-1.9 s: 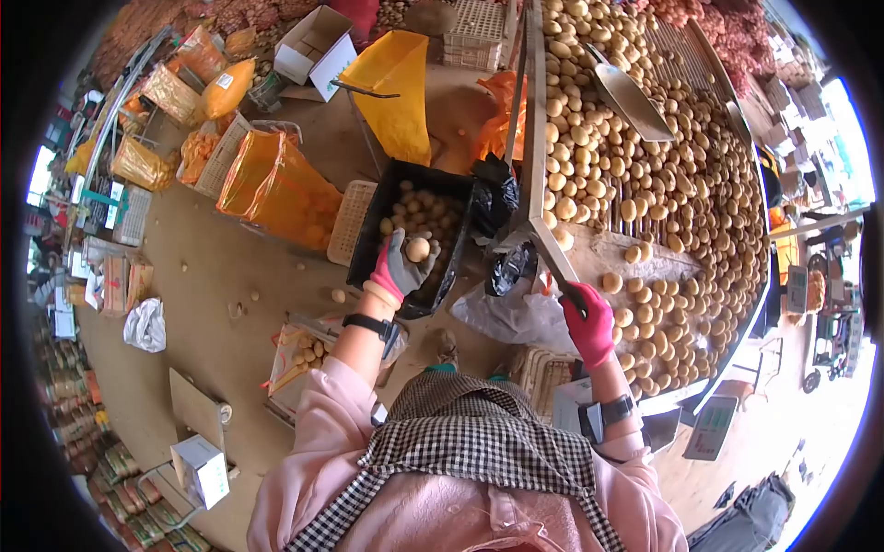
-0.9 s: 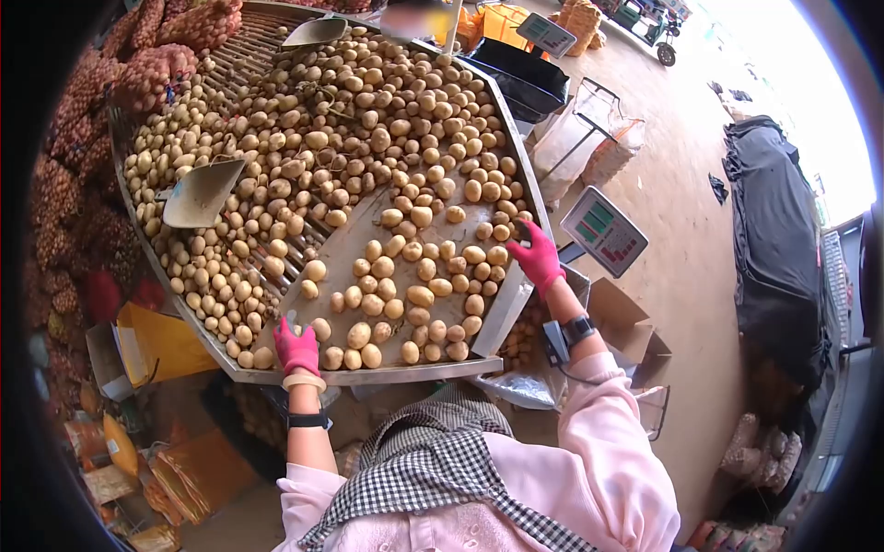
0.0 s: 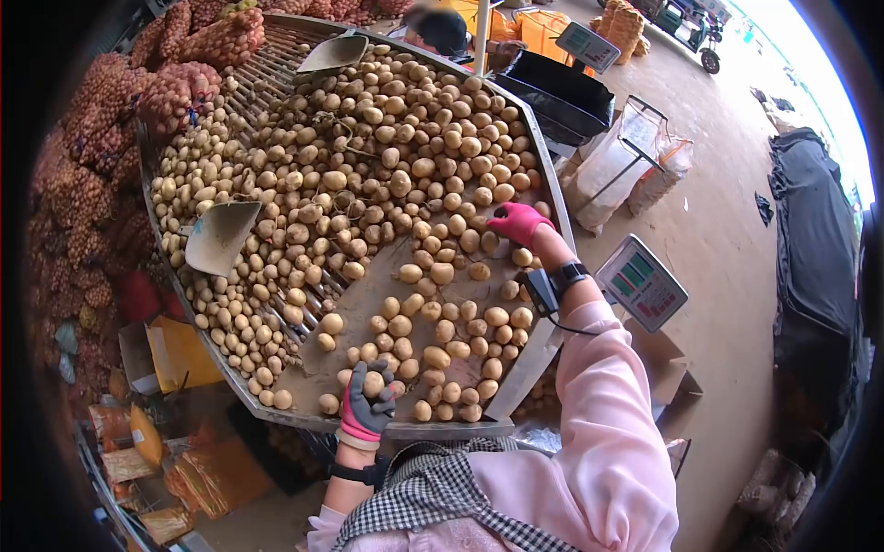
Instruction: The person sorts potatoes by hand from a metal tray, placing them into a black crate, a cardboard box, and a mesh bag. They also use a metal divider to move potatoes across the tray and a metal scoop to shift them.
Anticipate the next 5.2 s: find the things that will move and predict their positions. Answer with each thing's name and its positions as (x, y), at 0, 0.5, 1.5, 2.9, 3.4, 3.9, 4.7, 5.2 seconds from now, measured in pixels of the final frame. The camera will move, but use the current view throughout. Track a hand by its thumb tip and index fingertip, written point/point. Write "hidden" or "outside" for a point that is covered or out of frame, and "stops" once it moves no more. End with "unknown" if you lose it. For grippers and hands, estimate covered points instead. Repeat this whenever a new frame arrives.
round yellow potato: (373, 384) (380, 385) (369, 419) (355, 450) (289, 499) (298, 512) (297, 521) (284, 524)
large yellow potato: hidden hidden hidden (351, 423) (276, 478) (282, 498) hidden hidden
pair of yellow potatoes: hidden hidden hidden hidden (299, 400) (283, 492) (279, 501) (259, 494)
left hand: (358, 364)/(379, 365) (364, 372)/(377, 359) (360, 400)/(372, 394) (366, 448)/(347, 424) (278, 487)/(275, 470) (300, 508)/(289, 502) (287, 519)/(289, 510) (274, 525)/(277, 515)
right hand: (490, 224)/(503, 214) (385, 204)/(383, 175) (477, 149)/(484, 139) (350, 356)/(343, 324) (296, 406)/(288, 388) (286, 490)/(273, 487) (283, 508)/(271, 494) (256, 487)/(254, 486)

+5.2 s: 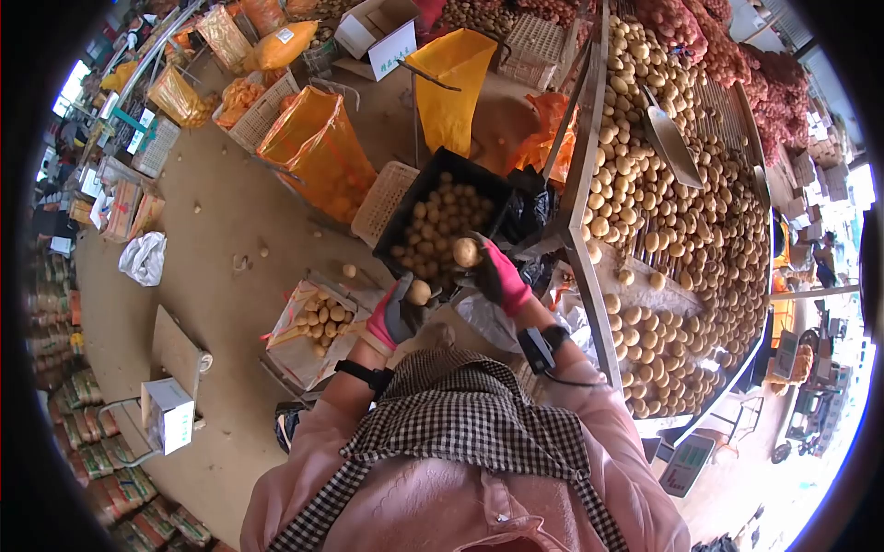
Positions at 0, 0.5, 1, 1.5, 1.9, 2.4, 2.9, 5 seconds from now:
round yellow potato: (417, 291) (483, 291) (603, 302) (613, 279) (618, 292) (684, 373) (661, 349) (608, 291)
pair of brownish potatoes: hidden hidden hidden hidden hidden hidden (749, 353) (735, 263)
left hand: (404, 275)/(426, 276) (483, 298)/(490, 280) (610, 300)/(607, 291) (618, 294)/(621, 269) (624, 304)/(627, 280) (694, 354)/(687, 372) (668, 332)/(664, 342) (605, 260)/(619, 261)
right hand: (490, 250)/(469, 239) (525, 331)/(522, 318) (660, 422)/(666, 415) (706, 387)/(710, 387) (704, 365)/(703, 355) (723, 389)/(733, 375) (749, 346)/(752, 343) (733, 256)/(739, 250)

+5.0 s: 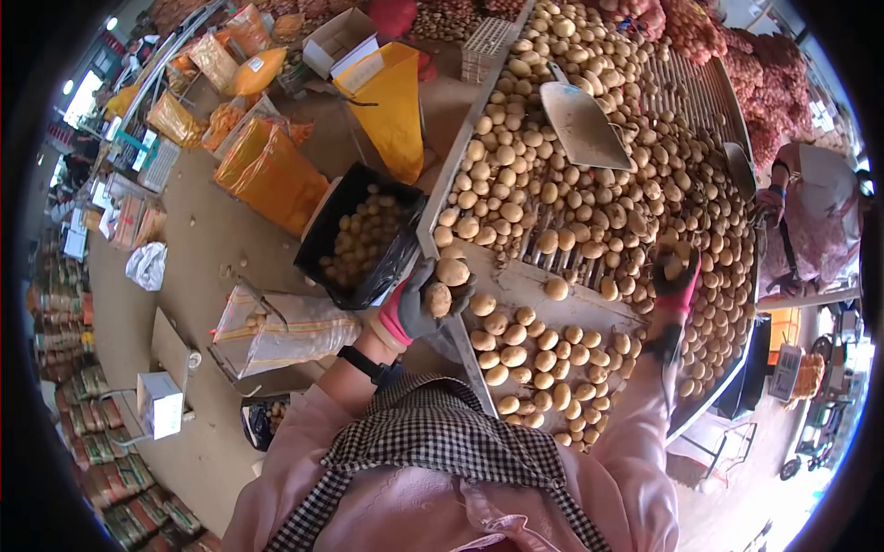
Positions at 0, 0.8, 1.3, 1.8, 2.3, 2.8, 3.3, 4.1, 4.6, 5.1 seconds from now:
flat metal divider bar: (582, 468) (582, 468) (582, 468) (582, 468) (582, 468) (582, 468) (582, 468) (579, 460) (591, 470) (646, 468)
round yellow potato: (437, 299) (279, 332) (282, 341) (236, 329) hidden hidden hidden hidden hidden hidden
pair of brownish potatoes: (673, 262) (333, 246) hidden hidden hidden hidden hidden hidden hidden hidden
oval yellow potato: (452, 272) (284, 308) (288, 319) (316, 294) (305, 300) (376, 319) (520, 285) (581, 358) stops
left hand: (428, 263)/(458, 264) (269, 311)/(284, 292) (271, 319)/(289, 320) (229, 319)/(243, 314) (288, 293)/(309, 288) (378, 302)/(396, 311) (519, 298)/(535, 283) (572, 372)/(597, 361) (582, 361)/(600, 352) (574, 360)/(589, 349)
right hand: (667, 253)/(680, 245) (336, 224)/(332, 229) (299, 317)/(308, 296) (312, 290)/(318, 284) (330, 302)/(340, 289) (505, 401)/(515, 389) (565, 431)/(590, 428) (603, 450)/(624, 459) (597, 460)/(625, 465) (658, 456)/(681, 453)

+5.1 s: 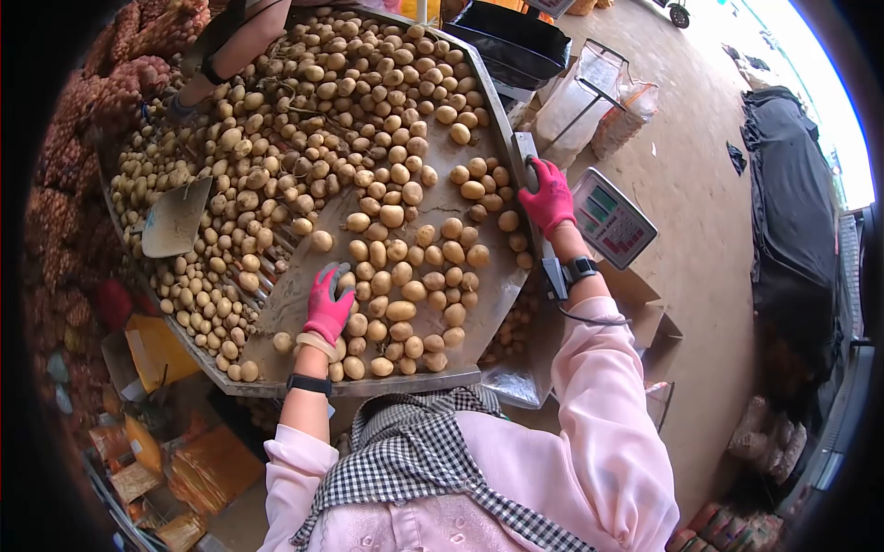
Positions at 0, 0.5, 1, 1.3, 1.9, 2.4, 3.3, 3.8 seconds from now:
flat metal divider bar: (539, 207) (522, 178) stops
oval yellow potato: (345, 282) (343, 281) (375, 295) (403, 307) (289, 349) (267, 376) (303, 379) (283, 382)
left hand: (351, 288)/(346, 267) (348, 293)/(340, 269) (400, 318)/(401, 296) (388, 295)/(413, 287) (274, 338)/(289, 332) (259, 363)/(261, 359) (285, 354)/(308, 345) (290, 373)/(277, 354)
right hand: (523, 192)/(533, 158) (514, 160)/(526, 135) (516, 260)/(513, 235) (471, 260)/(474, 237) (488, 265)/(491, 245) (411, 372)/(395, 361) (394, 365)/(377, 345) (460, 226)/(460, 210)

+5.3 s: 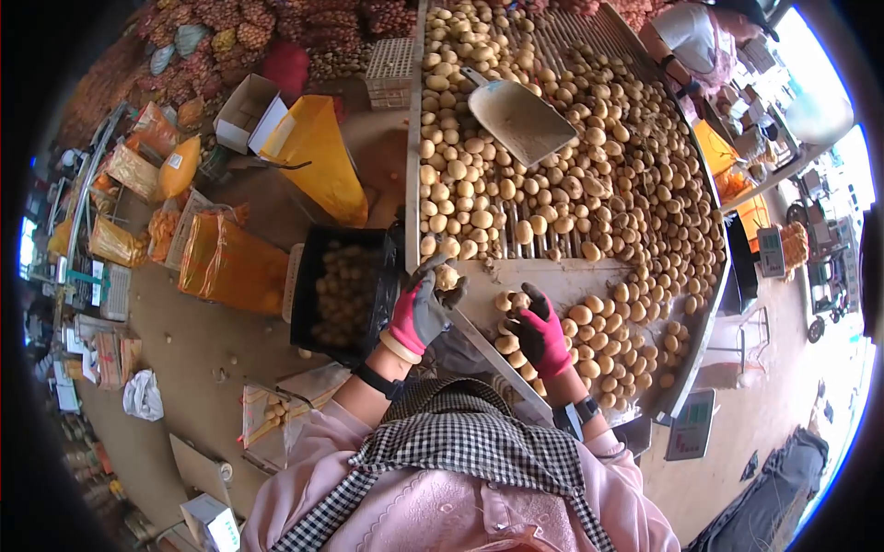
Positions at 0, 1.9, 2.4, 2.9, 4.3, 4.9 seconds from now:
oval tan potato: (517, 301) (520, 279) hidden hidden hidden hidden
left hand: (441, 278)/(450, 260) (482, 266)/(501, 278) (521, 294)/(522, 285) (485, 270)/(487, 255) (571, 352)/(579, 349) (527, 353)/(530, 316)
right hand: (521, 313)/(523, 286) (515, 303)/(518, 275) (567, 370)/(585, 355) (619, 419)/(635, 411) (592, 382)/(612, 363) (621, 367)/(634, 346)

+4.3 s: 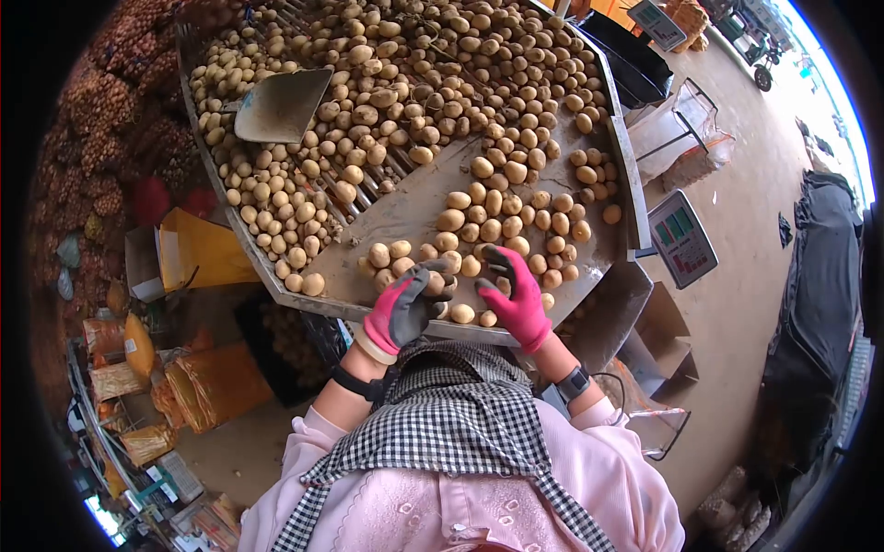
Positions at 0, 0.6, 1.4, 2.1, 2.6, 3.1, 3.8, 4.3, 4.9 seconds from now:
pair of small potatoes: (432, 283) hidden hidden (362, 289) (254, 335) hidden hidden hidden hidden
left hand: (425, 279)/(440, 267) (412, 297)/(395, 261) (500, 312)/(486, 270) (346, 282)/(356, 269) (236, 328)/(240, 307) (250, 353)/(260, 349) (461, 300)/(441, 272) (474, 285)/(463, 267) (436, 243)/(446, 233)
right hand: (482, 288)/(493, 253) (534, 240)/(534, 209) (454, 229)/(448, 200) (398, 268)/(377, 240) (478, 179)/(488, 145) (533, 251)/(534, 222) (573, 220)/(581, 206) (550, 233)/(551, 215) (509, 218)/(506, 200)

